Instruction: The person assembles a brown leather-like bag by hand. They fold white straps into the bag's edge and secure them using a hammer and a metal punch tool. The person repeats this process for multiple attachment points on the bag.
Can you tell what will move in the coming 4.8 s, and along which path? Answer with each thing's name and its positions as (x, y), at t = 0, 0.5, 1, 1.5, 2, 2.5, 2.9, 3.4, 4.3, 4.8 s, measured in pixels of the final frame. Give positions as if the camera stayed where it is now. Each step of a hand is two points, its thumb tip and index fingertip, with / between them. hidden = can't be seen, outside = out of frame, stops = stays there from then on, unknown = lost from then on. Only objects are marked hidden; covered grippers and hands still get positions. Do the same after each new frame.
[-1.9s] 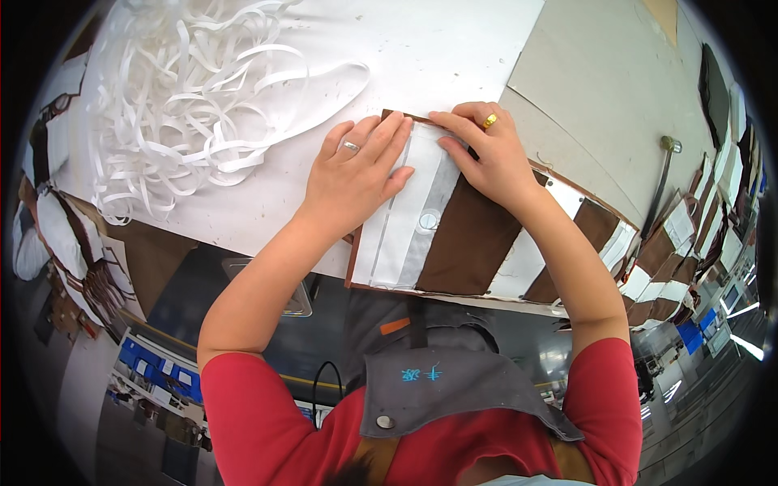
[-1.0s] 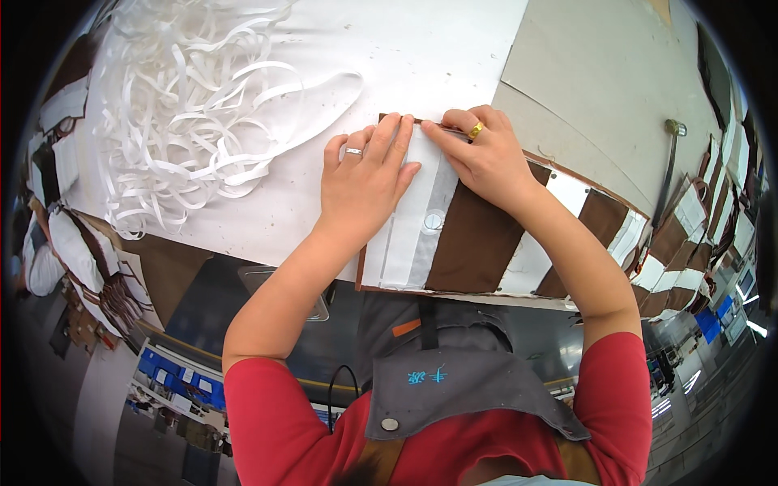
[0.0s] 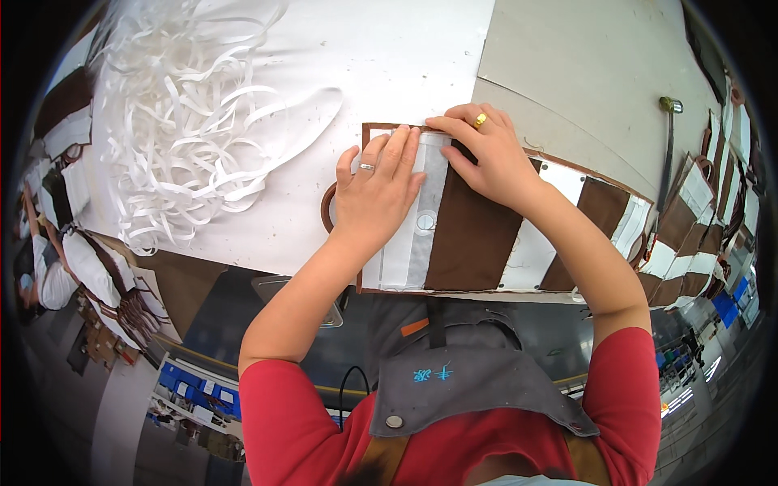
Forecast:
left hand: (414, 174)/(412, 134) (409, 169)/(411, 131) (412, 167)/(418, 130) (427, 169)/(428, 130) (431, 172)/(444, 139) (432, 175)/(450, 142) (433, 173)/(446, 141) (433, 172)/(445, 137) (453, 183)/(473, 155) (499, 190)/(520, 166)
right hand: (448, 148)/(434, 127) (452, 148)/(429, 137) (467, 147)/(448, 129) (471, 147)/(457, 132) (472, 143)/(470, 134) (476, 124)/(480, 118) (475, 147)/(460, 139) (479, 147)/(462, 134) (592, 155)/(591, 141) (656, 139)/(669, 132)

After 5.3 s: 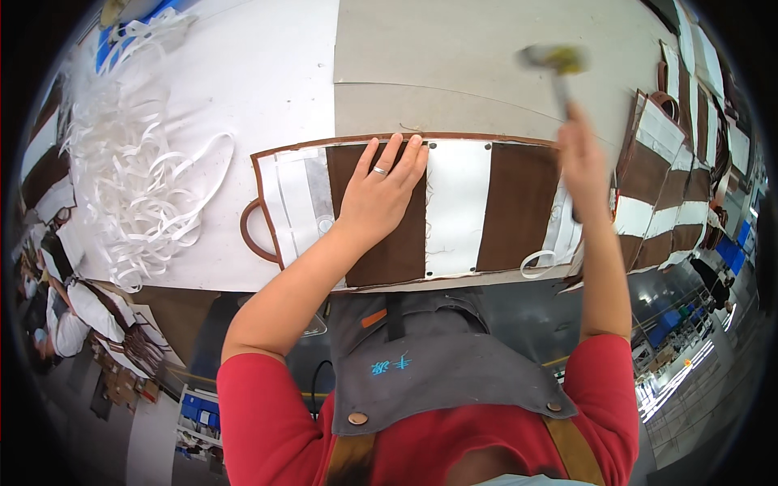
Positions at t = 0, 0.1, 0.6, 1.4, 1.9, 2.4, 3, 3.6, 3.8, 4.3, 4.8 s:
mallet with yellow head and black handle: (564, 100) (494, 147) (503, 153) (561, 192) (552, 161) (523, 175) (575, 188) (596, 176) (579, 185) (524, 171) (551, 177)
left hand: (401, 178)/(422, 149) (404, 175)/(420, 148) (411, 170)/(410, 149) (429, 168)/(447, 143) (450, 171)/(464, 148) (446, 172)/(458, 152) (515, 179)/(529, 158) (520, 172)/(530, 161) (515, 176)/(529, 169) (445, 180)/(462, 156) (407, 180)/(418, 156)
right hand: (561, 131)/(559, 106) (511, 166)/(507, 128) (483, 177)/(479, 135) (554, 211)/(563, 177) (539, 188)/(554, 149) (529, 200)/(533, 161) (577, 207)/(588, 177) (581, 198)/(594, 166) (577, 207)/(585, 174) (539, 196)/(532, 156) (533, 186)/(535, 150)

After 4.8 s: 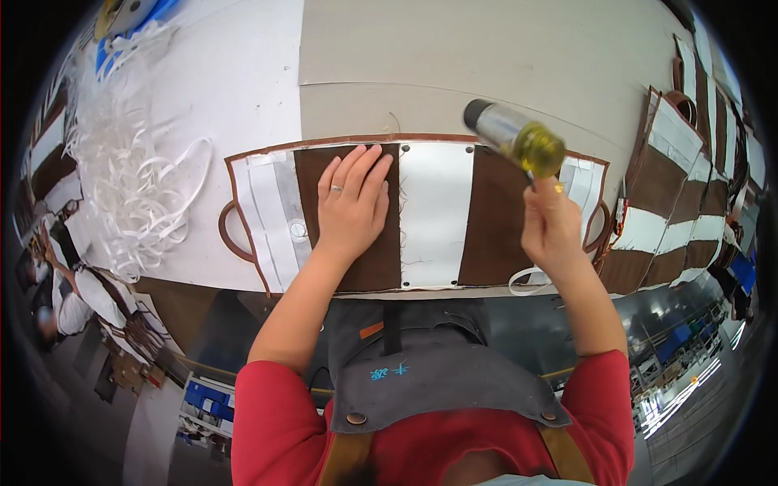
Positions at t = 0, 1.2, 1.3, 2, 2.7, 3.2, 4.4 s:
mallet with yellow head and black handle: (537, 182) (498, 175) (501, 174) (624, 192) (610, 81) (607, 68) (607, 68)
left hand: (382, 185)/(392, 160) (384, 182)/(392, 156) (383, 180)/(391, 155) (369, 170)/(377, 146) (430, 154)/(437, 139) (527, 139)/(534, 128) (554, 139)/(548, 137)
right hand: (519, 192)/(514, 151) (514, 192)/(487, 153) (517, 187)/(489, 147) (609, 211)/(624, 180) (620, 129)/(626, 103) (571, 149)/(570, 143) (577, 155)/(579, 149)

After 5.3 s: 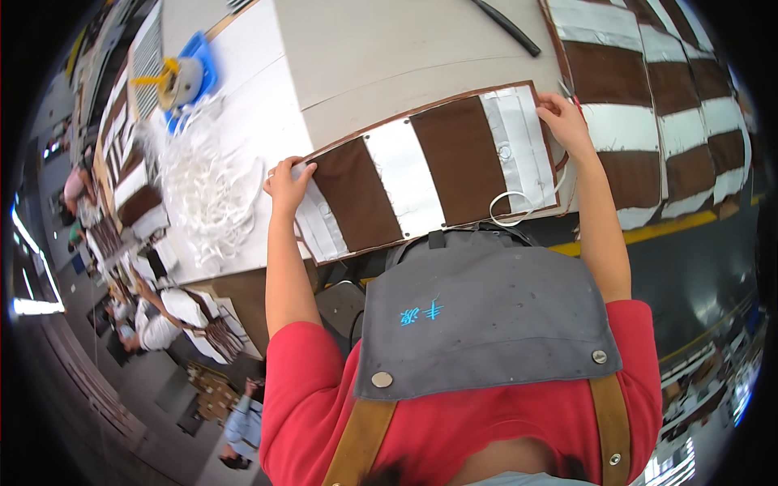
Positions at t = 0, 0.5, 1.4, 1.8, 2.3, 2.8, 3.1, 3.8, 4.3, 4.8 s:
brown bag panel with handles and white-striped inside: (405, 180) (411, 177) (342, 92) (406, 133) (400, 136) (397, 140) (401, 142) (392, 147) (388, 160) (388, 162)
left hand: (316, 166)/(303, 161) (280, 202)/(280, 196) (223, 218)/(208, 215) (299, 231)/(300, 222) (298, 202)/(297, 202) (276, 180)/(283, 187) (260, 191)/(262, 188) (224, 223)/(221, 218) (216, 233)/(213, 226) (238, 228)/(236, 223)
right hand: (537, 109)/(535, 97) (538, 104)/(538, 103) (630, 80)/(621, 64) (571, 147)/(567, 140) (569, 127)/(565, 124) (556, 107)/(552, 105) (572, 119)/(571, 109) (571, 127)/(572, 119) (560, 144)/(562, 140) (573, 137)/(573, 129)

